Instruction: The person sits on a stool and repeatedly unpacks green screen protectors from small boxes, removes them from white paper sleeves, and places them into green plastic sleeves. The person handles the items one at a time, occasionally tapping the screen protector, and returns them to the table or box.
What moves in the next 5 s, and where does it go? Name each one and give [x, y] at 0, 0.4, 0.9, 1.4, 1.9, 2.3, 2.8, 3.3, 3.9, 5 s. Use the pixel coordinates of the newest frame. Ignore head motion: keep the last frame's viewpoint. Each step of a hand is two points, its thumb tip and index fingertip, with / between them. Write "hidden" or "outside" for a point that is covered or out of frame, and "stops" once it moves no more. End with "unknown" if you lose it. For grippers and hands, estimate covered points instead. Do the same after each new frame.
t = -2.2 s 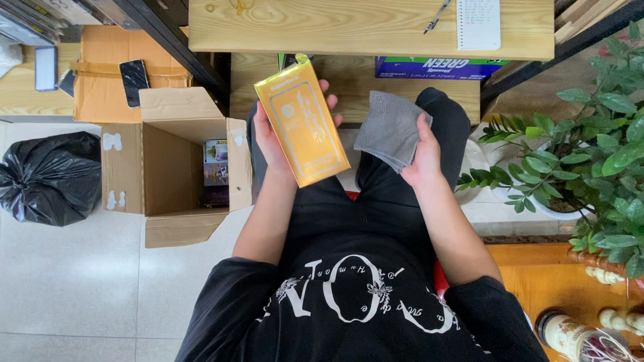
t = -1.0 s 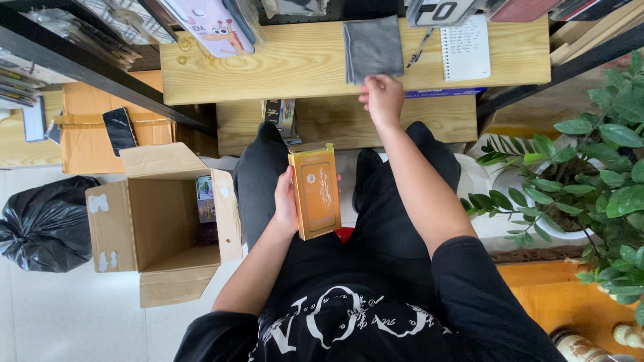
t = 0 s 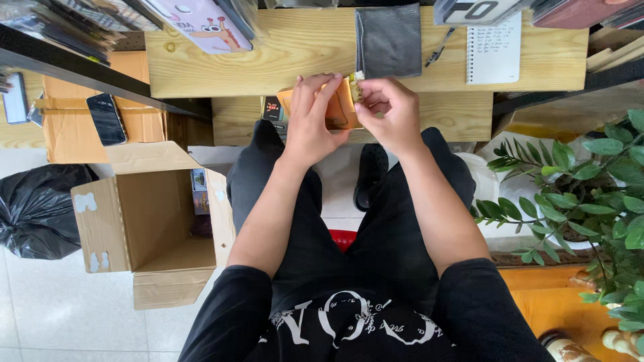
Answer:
gold cardboard box: [337, 105] [344, 106] [344, 108] [344, 107] [339, 101] [334, 96] [332, 91] [335, 90] [328, 100] [282, 119]
left hand: [347, 133]/[340, 76] [347, 133]/[345, 78] [346, 137]/[345, 96] [348, 136]/[343, 85] [345, 131]/[338, 88] [345, 125]/[332, 89] [346, 115]/[325, 83] [353, 117]/[328, 84] [342, 117]/[312, 77] [343, 127]/[387, 128]
right hand: [354, 105]/[360, 84] [373, 92]/[371, 83] [365, 102]/[363, 88] [366, 100]/[351, 108] [369, 106]/[359, 116] [359, 109]/[352, 107] [355, 113]/[354, 94] [353, 110]/[357, 90] [359, 116]/[349, 112] [338, 127]/[360, 140]

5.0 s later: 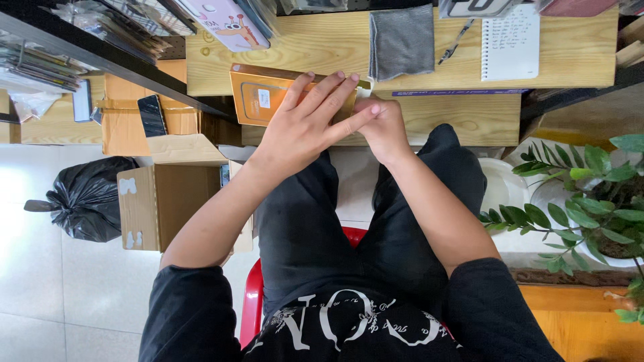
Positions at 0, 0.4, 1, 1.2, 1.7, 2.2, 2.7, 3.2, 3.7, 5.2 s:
gold cardboard box: [282, 97] [267, 100] [286, 72] [282, 54] [262, 79] stops
stack of sleeved screen protectors: hidden [364, 78] [372, 103] [368, 116] [365, 112] [330, 75] [321, 57] [321, 65] [327, 63] [298, 25]
green screen protector: hidden hidden hidden hidden hidden [374, 75] [375, 68] [370, 74] [380, 70] [344, 75]
white translucent sleeve: hidden hidden hidden hidden hidden [374, 77] [375, 70] [370, 76] [380, 72] [343, 82]
left hand: [340, 108]/[379, 106] [302, 122]/[309, 74] [302, 40]/[275, 28] [307, 51]/[276, 59] [349, 96]/[369, 99] [340, 86]/[352, 75] [335, 70]/[344, 67] [333, 71]/[329, 67] [316, 79]/[297, 50] [344, 65]/[358, 68]
right hand: [342, 114]/[362, 126] [408, 72]/[412, 67] [404, 75]/[409, 76] [387, 77]/[390, 79] [392, 72]/[391, 72] [377, 81]/[381, 80] [378, 74]/[377, 73] [374, 77]/[373, 77] [385, 74]/[383, 72] [344, 119]/[344, 115]

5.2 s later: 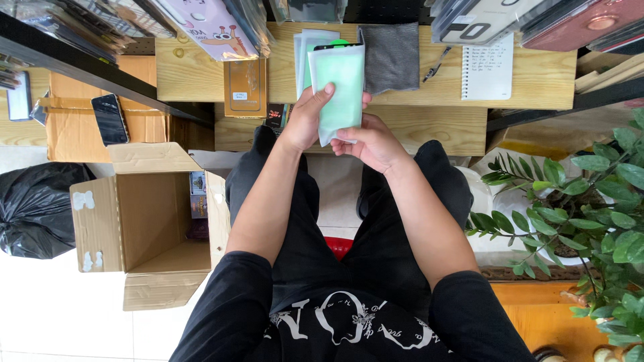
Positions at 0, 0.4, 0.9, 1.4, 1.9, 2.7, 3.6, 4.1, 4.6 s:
green screen protector: [338, 88] [326, 95] [334, 92] [331, 100] [379, 141] [380, 121] [341, 124] [319, 109] [352, 135]
white translucent sleeve: [337, 96] [326, 103] [333, 104] [330, 116] [372, 157] [354, 183] [333, 174] [309, 161] [334, 99]
left hand: [342, 81]/[354, 82] [294, 75]/[358, 84] [305, 76]/[357, 88] [306, 80]/[356, 88] [361, 137]/[404, 149] [349, 121]/[395, 132] [314, 99]/[355, 97] [289, 86]/[335, 79] [331, 109]/[372, 117]
right hand: [335, 132]/[335, 128] [332, 141]/[325, 139] [334, 144]/[328, 136] [362, 125]/[359, 126] [418, 117]/[384, 89] [422, 86]/[394, 69] [358, 133]/[348, 91] [331, 192]/[320, 158] [367, 134]/[378, 86]

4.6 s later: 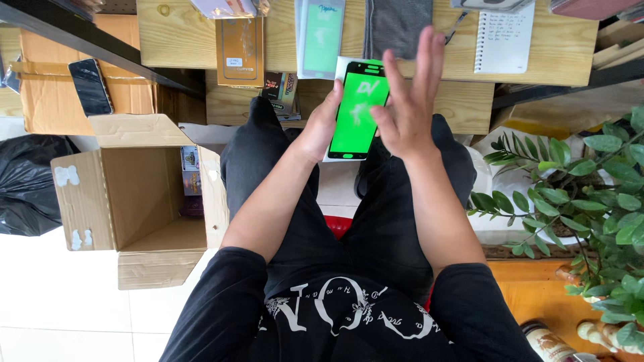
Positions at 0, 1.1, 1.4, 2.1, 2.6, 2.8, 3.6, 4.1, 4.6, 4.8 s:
green screen protector: [358, 111] [314, 77] [315, 79] [358, 116] [348, 106] [356, 115] [358, 119] [353, 115] [331, 95] [322, 88]
white translucent sleeve: [340, 70] [307, 138] [280, 39] [341, 73] [325, 64] [343, 73] [341, 77] [333, 69] [305, 56] [348, 130]
left hand: [337, 81]/[380, 92] [276, 49]/[333, 43] [277, 52]/[332, 42] [335, 82]/[378, 86] [317, 75]/[372, 76] [341, 84]/[366, 87] [337, 92]/[377, 103] [329, 81]/[377, 84] [307, 64]/[350, 69] [299, 58]/[337, 61]
right hand: [377, 111]/[391, 55] [337, 163]/[325, 128] [319, 171]/[312, 129] [372, 138]/[363, 88] [342, 174]/[318, 127] [363, 147]/[339, 96] [384, 123]/[388, 66] [385, 125]/[395, 66] [363, 149]/[352, 96] [358, 152]/[342, 106]

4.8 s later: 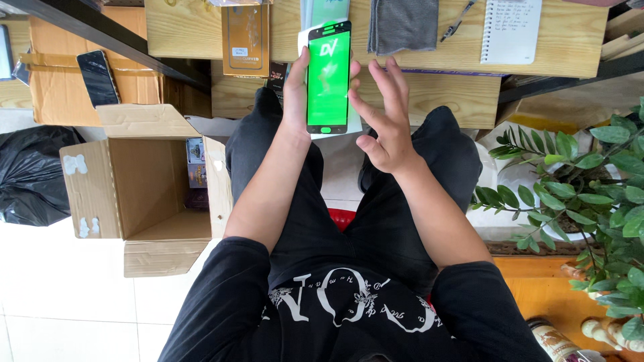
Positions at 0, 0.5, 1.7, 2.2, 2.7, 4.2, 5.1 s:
green screen protector: [328, 77] [317, 72] [353, 95] [380, 109] [384, 101] [402, 96] [390, 98]
white translucent sleeve: [353, 121] [347, 101] [338, 96] [376, 87] [372, 88] [343, 83] [356, 72]
left hand: [305, 48]/[343, 50] [289, 43]/[331, 29] [332, 68]/[353, 38] [383, 116]/[374, 52] [390, 123]/[363, 50] [346, 68]/[352, 56] [380, 90]/[350, 44]
right hand: [363, 141]/[348, 94] [359, 157]/[341, 118] [368, 140]/[343, 104] [401, 123]/[381, 83] [392, 113]/[391, 56] [450, 69]/[408, 39] [430, 69]/[389, 46]

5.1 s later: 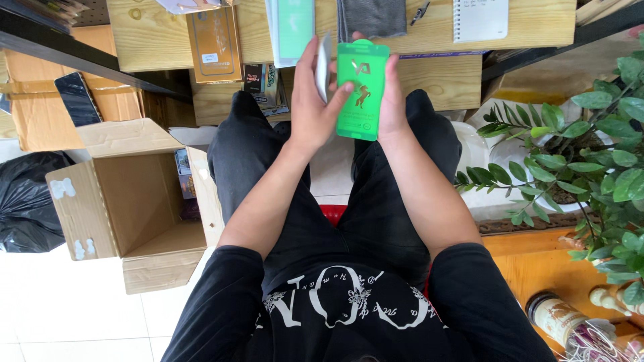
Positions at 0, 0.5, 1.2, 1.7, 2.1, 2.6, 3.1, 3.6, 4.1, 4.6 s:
green screen protector: [360, 90] [390, 73] [388, 73] [363, 84] [354, 99] [335, 90] [305, 74] [333, 97] [299, 73] [297, 73]
white translucent sleeve: [323, 68] [347, 88] [349, 86] [330, 86] [338, 91] [304, 64] [270, 50] [313, 59] [262, 39] [257, 37]
left hand: [350, 84]/[313, 41] [371, 117]/[341, 52] [374, 119]/[343, 55] [329, 78]/[328, 51] [348, 91]/[357, 68] [312, 76]/[344, 72] [273, 57]/[323, 42] [316, 73]/[345, 62] [265, 49]/[314, 39] [262, 50]/[314, 39]
right hand: [395, 57]/[353, 38] [436, 43]/[393, 20] [429, 46]/[394, 20] [372, 71]/[371, 31] [348, 68]/[372, 38] [349, 102]/[341, 49] [316, 174]/[292, 128] [329, 118]/[323, 59] [300, 170]/[280, 127] [319, 144]/[310, 94]

